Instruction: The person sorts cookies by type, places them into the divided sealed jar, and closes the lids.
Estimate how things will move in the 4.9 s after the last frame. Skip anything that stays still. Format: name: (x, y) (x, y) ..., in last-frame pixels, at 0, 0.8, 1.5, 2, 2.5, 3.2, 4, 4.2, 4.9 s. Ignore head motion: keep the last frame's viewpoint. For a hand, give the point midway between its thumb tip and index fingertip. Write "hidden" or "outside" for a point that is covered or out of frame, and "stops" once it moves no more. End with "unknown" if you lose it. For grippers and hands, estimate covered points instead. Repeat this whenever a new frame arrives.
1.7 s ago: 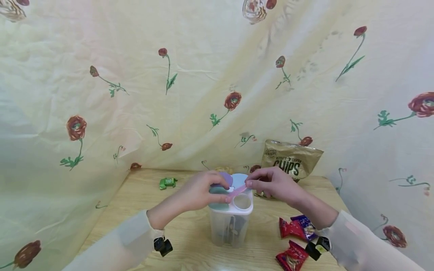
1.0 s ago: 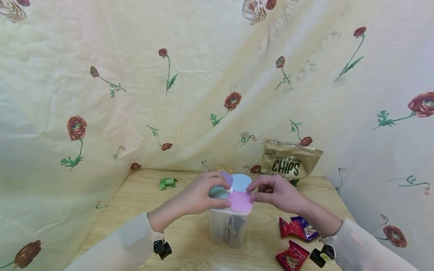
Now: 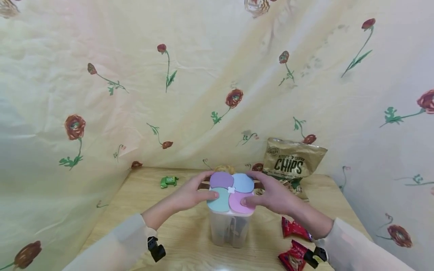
left hand: (224, 182) (225, 182) (221, 176) (216, 175) (217, 178) (212, 183) (207, 192) (207, 193) (216, 187)
right hand: (250, 186) (249, 188) (262, 191) (269, 206) (270, 214) (273, 201) (267, 180) (266, 179) (260, 202)

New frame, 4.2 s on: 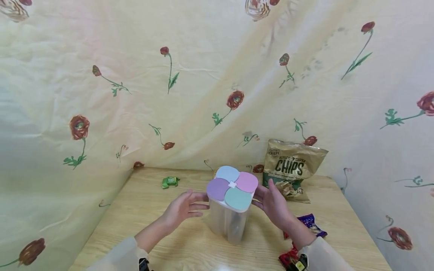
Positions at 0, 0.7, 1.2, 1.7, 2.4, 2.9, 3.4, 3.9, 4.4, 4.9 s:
left hand: (208, 193) (217, 188) (221, 191) (220, 195) (221, 195) (217, 179) (220, 181) (216, 192) (220, 196) (222, 194)
right hand: (266, 180) (260, 202) (257, 202) (259, 198) (260, 196) (266, 205) (259, 217) (257, 208) (257, 200) (258, 197)

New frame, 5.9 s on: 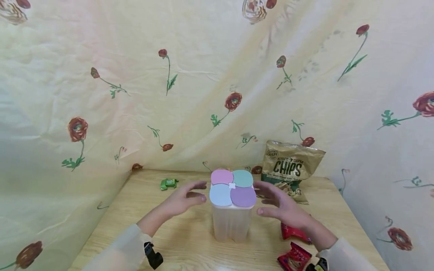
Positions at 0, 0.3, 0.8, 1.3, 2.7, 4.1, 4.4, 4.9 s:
left hand: (214, 190) (212, 179) (233, 183) (233, 191) (233, 193) (243, 185) stops
right hand: (263, 194) (268, 192) (255, 199) (253, 201) (254, 186) (253, 176) (266, 177) (288, 195)

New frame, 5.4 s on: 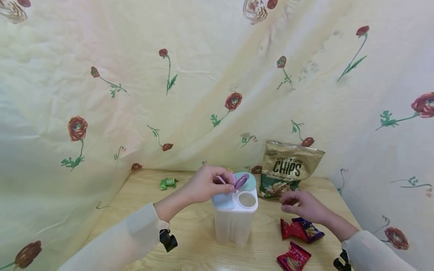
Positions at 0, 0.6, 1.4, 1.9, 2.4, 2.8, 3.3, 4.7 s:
red cookie packet: (294, 230) (294, 230) (295, 230) (296, 231) (288, 217) (282, 195) (271, 184) (249, 192)
right hand: (287, 206) (291, 217) (293, 223) (295, 226) (292, 210) (290, 188) (283, 180) (257, 191)

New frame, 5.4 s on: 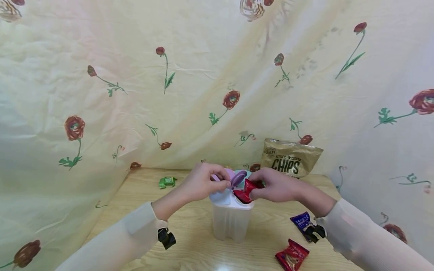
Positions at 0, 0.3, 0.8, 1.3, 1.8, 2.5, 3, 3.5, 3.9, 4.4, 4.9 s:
red cookie packet: (247, 192) (246, 192) (246, 193) (247, 191) (244, 192) (242, 195) (241, 194) (232, 225) stops
right hand: (260, 196) (260, 195) (258, 196) (252, 193) (255, 189) (252, 196) (249, 196) (253, 192) (279, 188) (307, 191) (312, 206)

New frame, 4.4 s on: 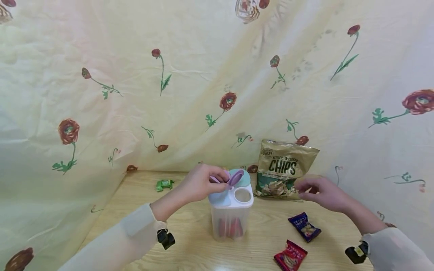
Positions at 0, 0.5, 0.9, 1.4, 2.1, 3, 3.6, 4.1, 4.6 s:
purple cookie packet: (304, 227) (304, 227) (304, 227) (303, 227) (297, 208) (263, 180) (247, 182) (244, 183) (246, 186)
right hand: (304, 192) (309, 207) (310, 212) (308, 217) (302, 201) (273, 176) (260, 183) (257, 189) (255, 190)

